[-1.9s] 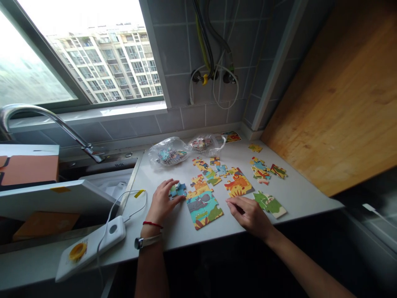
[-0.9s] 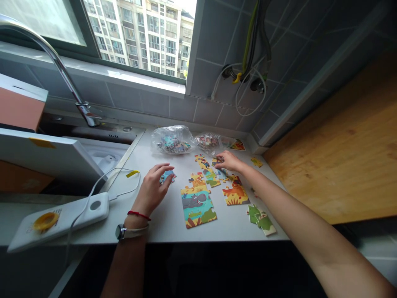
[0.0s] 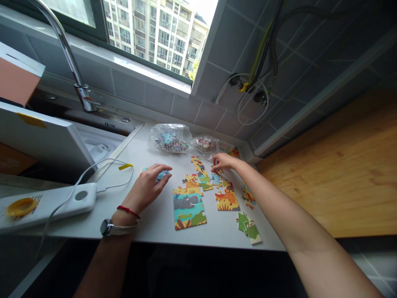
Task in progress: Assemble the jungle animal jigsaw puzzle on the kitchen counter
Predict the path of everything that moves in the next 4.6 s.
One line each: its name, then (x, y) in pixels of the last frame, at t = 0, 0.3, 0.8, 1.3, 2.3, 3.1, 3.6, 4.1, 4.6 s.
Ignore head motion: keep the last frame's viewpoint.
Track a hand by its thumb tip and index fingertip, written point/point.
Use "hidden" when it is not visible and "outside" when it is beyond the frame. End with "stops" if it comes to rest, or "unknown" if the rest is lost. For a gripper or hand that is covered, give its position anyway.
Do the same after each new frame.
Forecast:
yellow-orange puzzle piece: (217, 166) (221, 166) (212, 166) (183, 180) (179, 180) stops
left hand: (171, 173)/(172, 171) (171, 174)/(172, 171) (170, 174)/(172, 171) (171, 178)/(171, 168) (169, 182)/(171, 180) (173, 190)/(175, 188) (169, 179)/(170, 175) (161, 178)/(165, 168) (164, 180)/(165, 162)
right hand: (212, 171)/(214, 166) (218, 174)/(219, 166) (208, 166)/(208, 163) (176, 177)/(175, 177) (175, 174)/(173, 175) (186, 187)/(179, 181) (183, 186)/(177, 179) (185, 226)/(181, 211) (184, 224)/(181, 209)

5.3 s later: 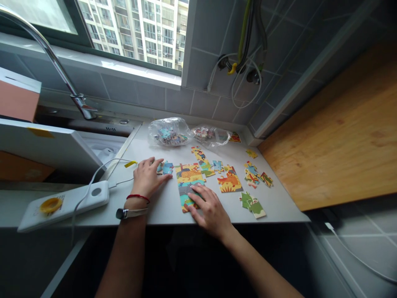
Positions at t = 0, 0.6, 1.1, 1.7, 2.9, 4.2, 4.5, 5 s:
blue and cream puzzle piece: (167, 168) (169, 169) (169, 166) (172, 164) (172, 166) (200, 157) (204, 158) (203, 161)
light blue puzzle piece: (217, 166) (217, 166) (217, 166) (217, 166) (208, 180) (210, 179) (209, 170) (207, 173)
left hand: (167, 172)/(161, 160) (168, 173)/(167, 161) (163, 163)/(170, 158) (166, 161)/(170, 159) (171, 164)/(170, 156) (200, 154)/(197, 154) (201, 156)/(199, 155) (203, 159)/(201, 159)
right hand: (190, 207)/(186, 196) (189, 207)/(187, 196) (189, 207)/(187, 195) (201, 199)/(196, 188) (209, 176)/(205, 172) (210, 172)/(208, 171) (211, 166)/(209, 164) (209, 168)/(212, 168)

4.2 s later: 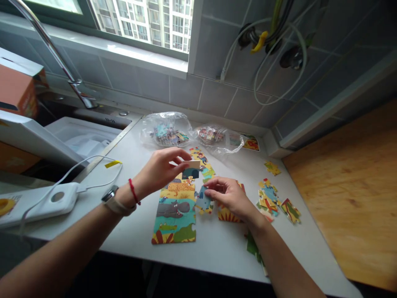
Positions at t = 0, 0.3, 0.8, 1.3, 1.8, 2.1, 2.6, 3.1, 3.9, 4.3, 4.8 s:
blue and cream puzzle piece: (191, 170) (200, 170) (198, 175) (198, 175) (198, 176) (198, 174) (199, 179) (201, 179) (196, 174) stops
light blue puzzle piece: (204, 200) (205, 186) (202, 191) (202, 191) (202, 194) (203, 196) (204, 199) (207, 203) (203, 192) (203, 193) (204, 196)
left hand: (191, 166)/(190, 165) (196, 167)/(195, 164) (196, 172)/(197, 170) (196, 171)/(197, 168) (196, 171)/(197, 168) (195, 169)/(194, 167) (197, 174)/(196, 173) (197, 178)/(199, 173) (197, 169)/(197, 168) stops
right hand: (204, 192)/(204, 188) (208, 182)/(208, 177) (205, 186)/(210, 184) (204, 187)/(210, 185) (204, 187)/(210, 185) (203, 191)/(206, 181) (200, 193)/(204, 182) (203, 187)/(206, 186) (205, 186)/(207, 182) (205, 186)/(208, 185) (207, 186)/(208, 180)

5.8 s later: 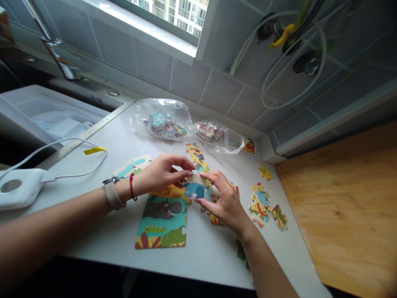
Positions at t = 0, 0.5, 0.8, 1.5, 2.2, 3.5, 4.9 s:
blue and cream puzzle piece: (196, 187) (232, 156) (268, 177) (262, 190) (199, 182) (189, 166) (192, 164)
blue and yellow elephant puzzle piece: (261, 195) (261, 195) (261, 195) (259, 206) hidden (220, 184) (203, 184)
orange tiger puzzle section: (218, 217) (218, 217) (218, 217) (218, 217) (218, 217) (245, 192) (246, 194)
left hand: (196, 173)/(194, 172) (193, 173)/(195, 173) (193, 175)/(194, 177) (178, 219)/(195, 172) (190, 195)/(205, 169) (189, 165)/(190, 154) (190, 159)/(188, 154)
right hand: (197, 197)/(198, 175) (230, 168)/(238, 147) (265, 188)/(272, 172) (257, 201)/(265, 189) (192, 194)/(207, 175) (222, 195)/(221, 179) (208, 196)/(208, 184)

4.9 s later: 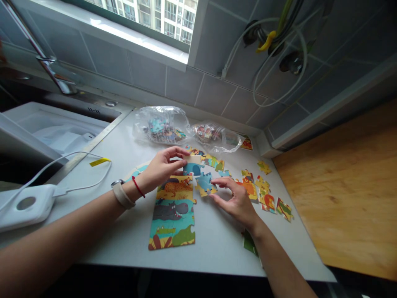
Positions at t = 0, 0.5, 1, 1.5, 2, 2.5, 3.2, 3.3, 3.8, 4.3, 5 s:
blue and cream puzzle piece: (194, 166) (191, 166) (192, 170) (206, 192) (221, 189) (222, 192) (213, 184) (210, 186) (207, 191) stops
blue and yellow elephant puzzle piece: (206, 184) (207, 185) (207, 188) (207, 187) (207, 187) (208, 188) (210, 207) (210, 209) (210, 212) stops
left hand: (192, 162)/(189, 157) (192, 161)/(188, 157) (194, 164)/(190, 159) (206, 187)/(202, 182) (199, 196)/(207, 193) (199, 211)/(208, 199) (200, 217)/(208, 216) (200, 207)/(205, 209) (197, 221)/(205, 212) (198, 219)/(205, 212) (197, 217)/(205, 211)
right hand: (211, 194)/(211, 183) (211, 195)/(214, 183) (209, 198)/(214, 185) (204, 207)/(209, 177) (223, 200)/(224, 184) (224, 203)/(224, 188) (213, 195)/(215, 177) (211, 198)/(212, 179) (215, 194)/(211, 181) (213, 198)/(207, 182) (213, 198)/(207, 179)

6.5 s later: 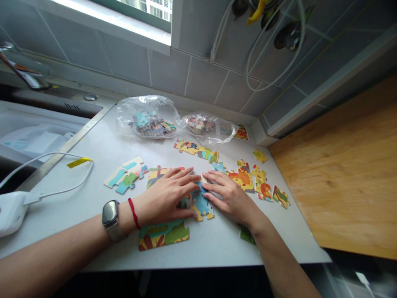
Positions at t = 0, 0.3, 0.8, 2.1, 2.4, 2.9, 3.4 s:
green puzzle pieces: (246, 234) (246, 234) (246, 234) (246, 234) (246, 234) (253, 235) (253, 208)
left hand: (196, 217)/(199, 193) (194, 211)/(201, 193) (193, 210)/(201, 198) (180, 162)/(183, 162) (180, 163)/(184, 164) (180, 167)/(184, 168) (181, 167)/(183, 169)
right hand: (206, 194)/(198, 187) (206, 192)/(199, 186) (207, 190)/(200, 183) (275, 150)/(269, 146) (292, 157)/(279, 152) (250, 240)/(248, 219) (247, 214)/(247, 193)

